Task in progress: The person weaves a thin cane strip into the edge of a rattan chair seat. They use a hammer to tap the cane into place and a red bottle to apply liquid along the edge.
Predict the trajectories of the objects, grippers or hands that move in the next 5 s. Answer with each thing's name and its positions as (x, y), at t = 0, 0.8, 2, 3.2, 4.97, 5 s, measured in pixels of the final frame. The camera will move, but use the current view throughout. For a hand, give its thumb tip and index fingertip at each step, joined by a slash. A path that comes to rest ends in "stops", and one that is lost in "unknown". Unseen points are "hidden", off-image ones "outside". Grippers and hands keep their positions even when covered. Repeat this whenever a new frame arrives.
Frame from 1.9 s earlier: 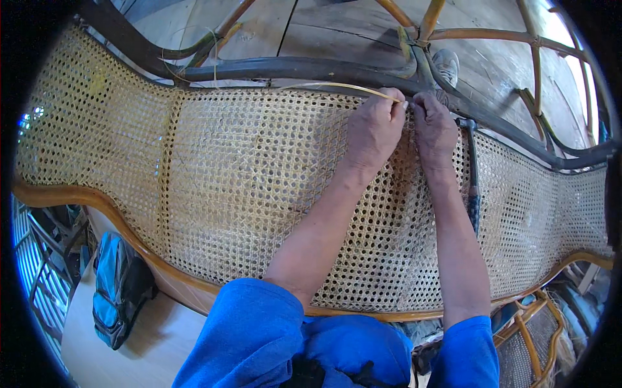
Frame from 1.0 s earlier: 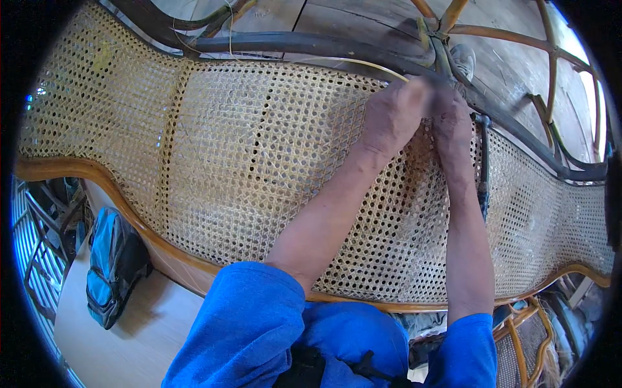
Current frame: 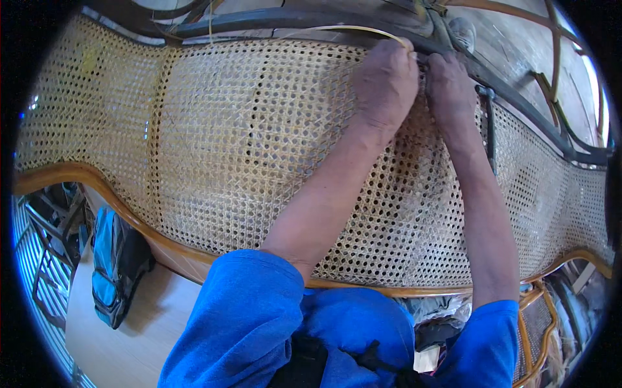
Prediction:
hammer with blue grip: (491, 141) (474, 161) (460, 144) (489, 185) (497, 177) (497, 177)
pliers with looped handle strap: hidden hidden hidden hidden (445, 258) (446, 237)
thin cane strip: (350, 27) outside outside hidden hidden hidden
left hand: (413, 53)/(408, 51) (418, 58)/(405, 53) (415, 58)/(402, 53) (407, 69)/(408, 57) (423, 62)/(434, 62) (422, 61)/(432, 62)
right hand: (435, 70)/(432, 62) (472, 148)/(464, 162) (459, 128)/(452, 151) (485, 185)/(495, 176) (444, 270)/(429, 268) (444, 241)/(425, 244)

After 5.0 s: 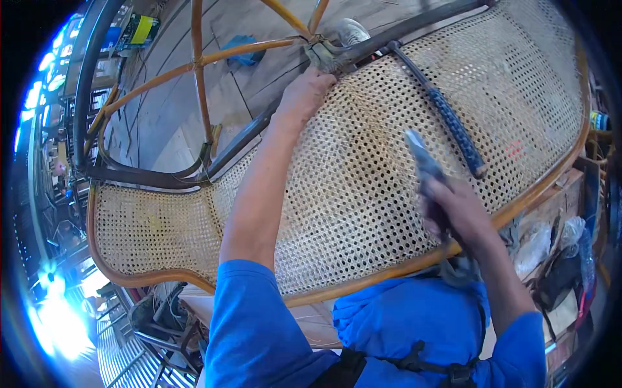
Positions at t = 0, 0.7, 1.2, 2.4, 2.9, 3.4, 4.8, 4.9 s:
hammer with blue grip: (438, 101) (438, 101) (438, 101) (438, 101) (438, 101) (441, 96) (373, 104) (365, 101)
pliers with looped handle strap: (432, 179) (357, 127) (356, 125) (458, 146) hidden hidden hidden hidden
left hand: (326, 88)/(333, 80) (325, 87)/(326, 84) (326, 86)/(325, 85) (298, 79)/(293, 76) (318, 70)/(305, 62) (310, 63)/(301, 75) stops
right hand: (428, 184)/(424, 199) (347, 96)/(343, 123) (346, 97)/(341, 122) (455, 136)/(451, 164) (516, 281)/(521, 273) (445, 105)/(450, 93) (383, 113)/(394, 108) (376, 110)/(388, 105)

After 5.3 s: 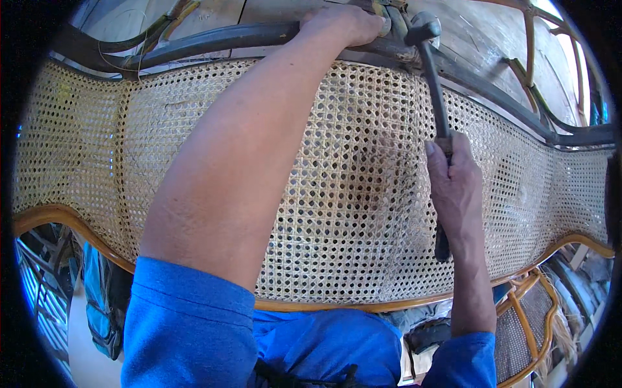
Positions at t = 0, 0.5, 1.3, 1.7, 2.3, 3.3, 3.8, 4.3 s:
hammer with blue grip: (442, 138) (434, 149) (437, 145) (439, 152) (461, 160) (468, 170) (471, 166) (471, 173)
left hand: (381, 20)/(351, 20) (381, 20)/(351, 21) (371, 20)/(350, 17) (370, 17)/(346, 17) (362, 14)/(347, 12) (393, 118)/(390, 86) stops
right hand: (427, 145)/(436, 151) (421, 149)/(430, 152) (414, 147)/(424, 155) (410, 150)/(423, 153) (421, 147)/(427, 153) (429, 151)/(432, 160) (426, 149)/(431, 161) (432, 150)/(438, 163)

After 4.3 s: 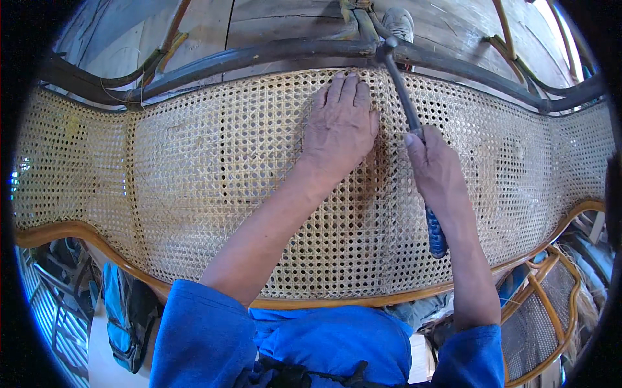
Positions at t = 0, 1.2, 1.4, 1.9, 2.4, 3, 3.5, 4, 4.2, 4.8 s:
hammer with blue grip: (417, 136) (421, 135) (419, 137) (439, 140) (428, 139) (424, 139) (436, 135) (434, 143) (432, 144) (438, 146)
left hand: (372, 112)/(362, 83) (385, 113)/(373, 83) (386, 112)/(374, 80) (389, 94)/(371, 71) stops
right hand: (409, 135)/(420, 147) (414, 134)/(424, 145) (412, 138)/(423, 150) (431, 138)/(436, 149) (420, 136)/(426, 149) (418, 137)/(426, 149) (427, 136)/(430, 148) (429, 139)/(433, 151) (429, 137)/(432, 151) (434, 140)/(438, 151)

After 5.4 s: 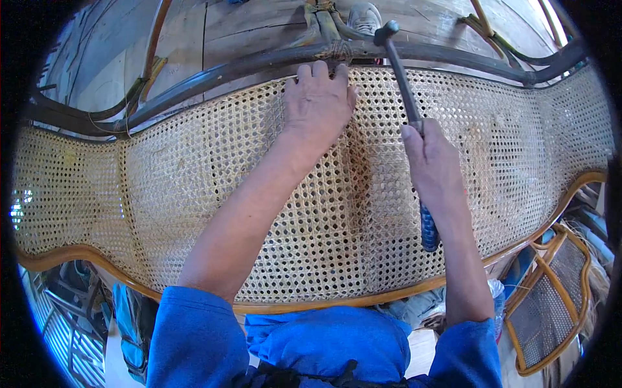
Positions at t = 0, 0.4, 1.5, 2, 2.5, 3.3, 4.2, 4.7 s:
hammer with blue grip: (415, 128) (428, 212) (472, 303) (485, 308) (410, 310) (414, 314) (414, 314) hidden
left hand: (354, 91)/(341, 68) (350, 93)/(339, 71) (472, 135)/(467, 98) (473, 203)/(469, 197) (381, 279)/(413, 262) (363, 274)/(400, 256) (432, 319)/(445, 303) (450, 277)/(453, 292)
right hand: (407, 130)/(415, 142) (410, 205)/(412, 216) (453, 293)/(450, 289) (468, 296)/(466, 293) (387, 315)/(392, 314) (439, 311)/(438, 309) (455, 305)/(453, 304) (445, 305)/(447, 295)

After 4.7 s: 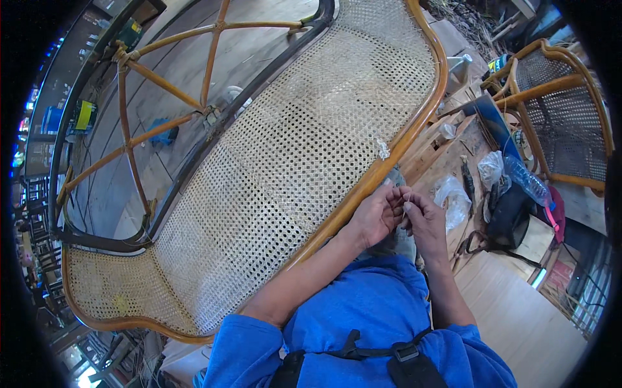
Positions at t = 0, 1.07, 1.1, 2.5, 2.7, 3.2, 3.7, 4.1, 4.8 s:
thin cane strip: hidden hidden hidden (187, 188) (185, 189) (183, 187) (183, 190) (180, 191) (174, 192)
left hand: (387, 182)/(408, 191) (333, 187)/(346, 192) (322, 185)/(337, 191) (198, 174)/(199, 176) (196, 167)/(197, 169) (195, 164)/(195, 164) (196, 167)/(198, 167) stops
right hand: (407, 205)/(402, 198) (361, 190)/(358, 183) (351, 188)/(348, 181) (218, 143)/(216, 141) (218, 145)/(216, 143) (219, 147)/(216, 146) (219, 146)/(216, 145) (216, 146)/(215, 143) (220, 148)/(215, 149)

